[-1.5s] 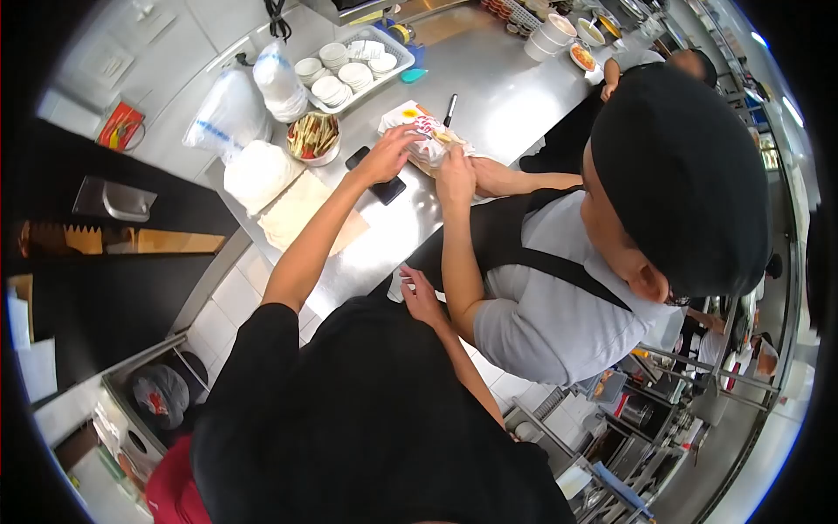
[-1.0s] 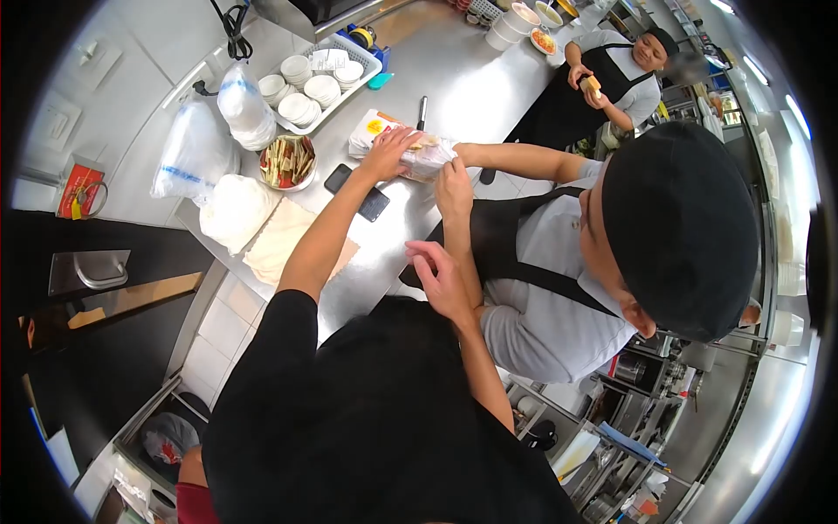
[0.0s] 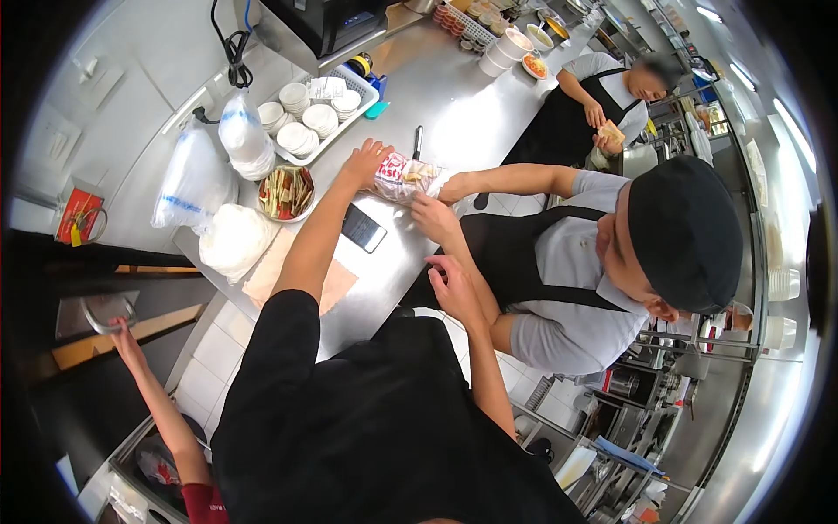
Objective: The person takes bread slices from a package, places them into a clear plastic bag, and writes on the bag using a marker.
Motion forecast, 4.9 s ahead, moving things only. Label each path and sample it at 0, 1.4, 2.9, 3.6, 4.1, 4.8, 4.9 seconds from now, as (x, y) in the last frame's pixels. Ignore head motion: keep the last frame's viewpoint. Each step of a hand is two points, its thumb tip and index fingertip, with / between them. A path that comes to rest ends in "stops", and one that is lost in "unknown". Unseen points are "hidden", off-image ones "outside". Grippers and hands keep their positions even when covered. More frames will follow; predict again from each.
Pinoy Tasty bread package: (401, 177) (392, 187) (388, 193) (406, 192) stops
stack of bread slices: hidden hidden hidden (451, 208) (433, 205) (440, 205) (442, 203)
left hand: (375, 192)/(392, 148) (404, 166)/(401, 157) (427, 210)/(415, 191) (414, 217)/(436, 174) (422, 217)/(431, 178) stops
right hand: (434, 271)/(431, 261) (472, 239)/(462, 236) (442, 224)/(447, 224) (449, 213)/(463, 202) (421, 208)/(432, 202) (425, 209)/(440, 203) (422, 209)/(439, 197)

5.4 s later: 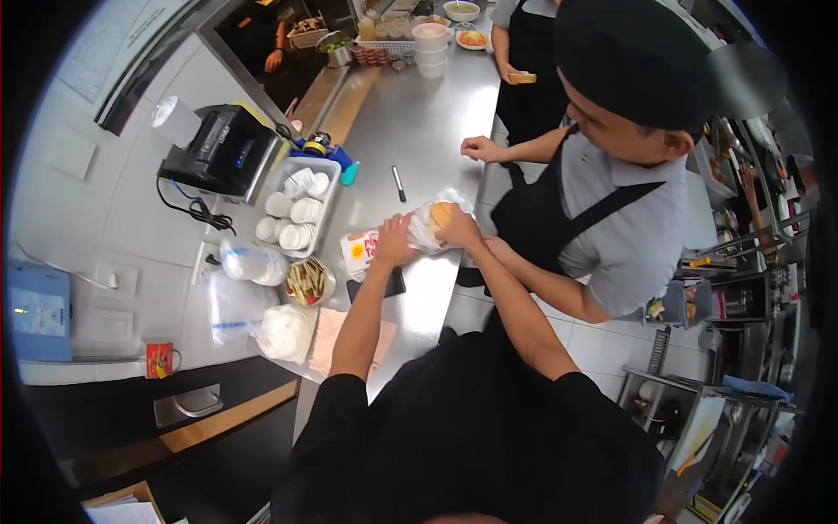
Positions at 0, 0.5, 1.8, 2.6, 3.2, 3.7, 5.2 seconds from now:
stack of bread slices: (443, 215) (430, 265) (500, 340) (617, 467) outside outside outside
left hand: (420, 251)/(411, 214) (413, 246)/(397, 208) (473, 345)/(483, 325) (615, 464)/(618, 455) outside outside outside
right hand: (438, 237)/(452, 213) (443, 282)/(441, 254) (521, 354)/(533, 340) (621, 477)/(630, 469) outside outside outside

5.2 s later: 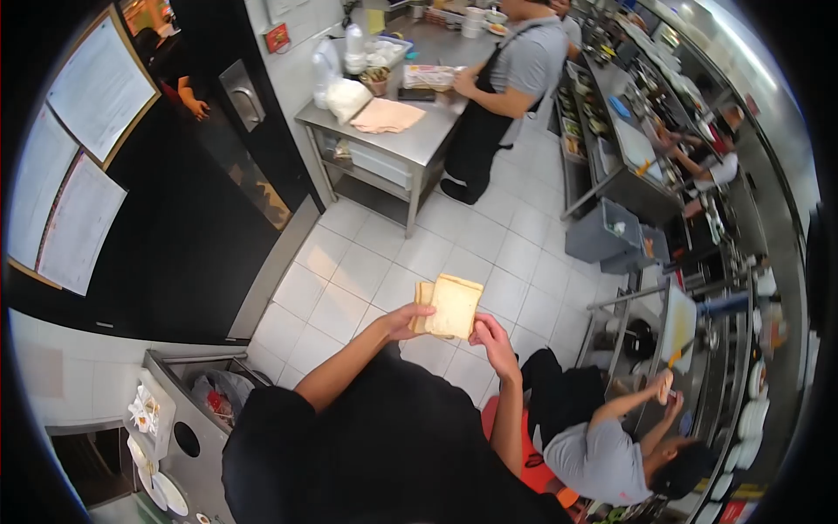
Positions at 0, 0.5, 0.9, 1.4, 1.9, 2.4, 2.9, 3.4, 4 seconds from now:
stack of bread slices: (449, 307) (352, 183) (374, 127) (383, 112) (369, 108) (363, 102) (363, 105) (368, 105) (388, 96)
clear plastic bag: hidden hidden hidden (327, 54) (386, 40) (394, 87) (402, 111) (399, 99) (416, 102)
left hand: (433, 310)/(452, 305) (342, 188)/(356, 183) (369, 127)/(374, 129) (382, 111)/(382, 115) (368, 108)/(369, 112) (360, 101)/(362, 104) (361, 104)/(362, 108) (367, 105)/(367, 109) (385, 95)/(388, 101)
right hand: (479, 322)/(469, 320) (406, 146)/(406, 150) (350, 42)/(345, 41) (310, 43)/(310, 44) (409, 35)/(407, 38) (407, 84)/(405, 84) (391, 105)/(384, 108) (398, 93)/(390, 93) (400, 86)/(392, 85)

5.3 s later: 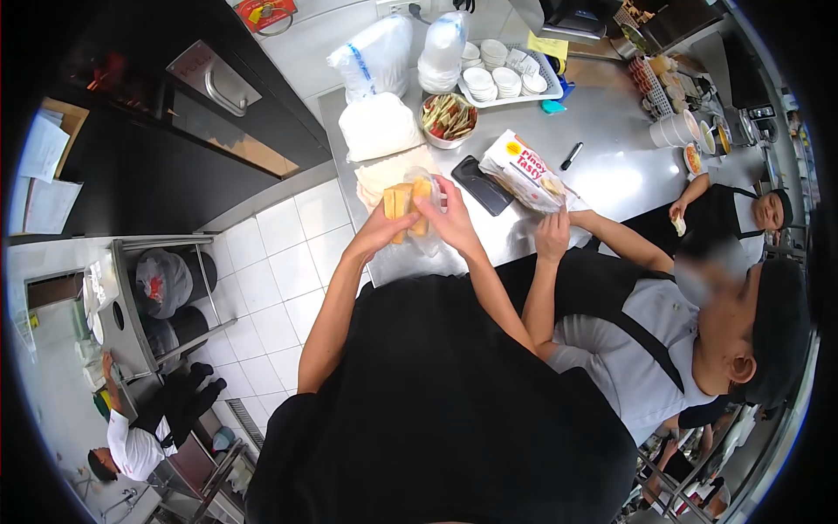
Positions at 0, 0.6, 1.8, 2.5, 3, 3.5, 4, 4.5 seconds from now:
stack of bread slices: (409, 207) (433, 201) (434, 208) (466, 223) (450, 220) (444, 230) (380, 188) (325, 154)
bread slices: hidden (374, 206) (394, 198) (417, 189) (409, 183) stops
clear plastic bag: (423, 216) (435, 202) (435, 209) (471, 217) (455, 192) (463, 200) (399, 231) (349, 162)
left hand: (419, 214)/(414, 194) (384, 201)/(387, 194) (403, 198)/(408, 187) (422, 193)/(415, 177) (452, 191)/(453, 180) (465, 204)/(473, 174) (398, 184)/(421, 185) (326, 164)/(353, 154)
right hand: (416, 205)/(434, 176) (466, 183)/(468, 168) (442, 210)/(439, 193) (502, 216)/(504, 188) (454, 206)/(472, 159) (448, 193)/(460, 163) (407, 216)/(402, 201) (408, 145)/(398, 161)

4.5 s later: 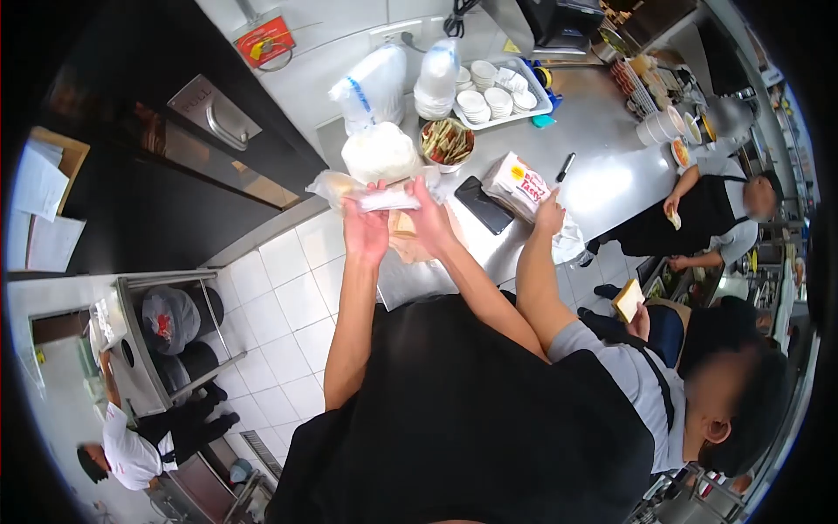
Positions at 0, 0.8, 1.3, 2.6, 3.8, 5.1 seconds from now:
stack of bread slices: (337, 189) (431, 252) (436, 241) hidden (604, 296) (631, 148)
clear plastic bag: (360, 195) (432, 240) (432, 232) (488, 254) (604, 288) (629, 144)
left hand: (338, 198)/(363, 186) (406, 236)/(417, 228) (424, 232)/(418, 225) (488, 255)/(489, 246) (609, 260)/(604, 261) (631, 141)/(618, 139)
right hand: (416, 175)/(407, 191) (441, 235)/(433, 228) (429, 215)/(426, 208) (494, 262)/(497, 253) (602, 296)/(609, 278) (669, 133)/(679, 132)

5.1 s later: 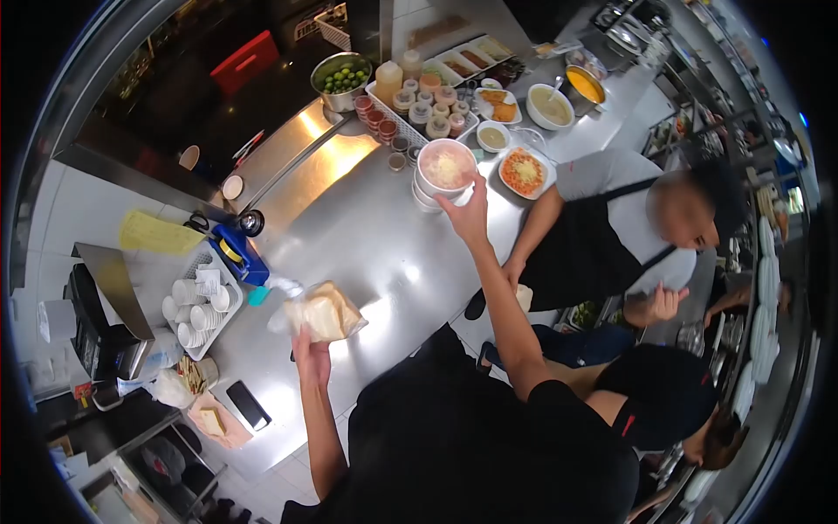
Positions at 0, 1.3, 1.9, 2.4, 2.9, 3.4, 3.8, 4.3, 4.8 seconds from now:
stack of bread slices: (326, 313) (363, 264) (370, 287) (366, 272) (363, 262) (350, 260) (408, 184) (448, 158) (447, 152)
clear plastic bag: (319, 312) (358, 266) (364, 288) (362, 273) (359, 262) (346, 260) (402, 185) (444, 157) (442, 153)
stack of lidded food tubs: (444, 172) (437, 163) (441, 169) (452, 153) (471, 147) (443, 172) (446, 161) (446, 161) hidden
left hand: (300, 328)/(305, 309) (346, 273)/(351, 264) (355, 297)/(354, 290) (352, 281)/(351, 278) (351, 271)/(350, 267) (337, 270)/(333, 265) (386, 190)/(371, 183) (426, 160)/(404, 156) (439, 169)/(406, 156)
right hand: (437, 200)/(466, 176) (441, 197)/(472, 160) (429, 203)/(450, 173) (444, 189)/(479, 162) (463, 185)/(489, 157) (431, 214)/(444, 183) (490, 189)/(497, 167) (469, 160)/(474, 141) (475, 151)/(483, 123)

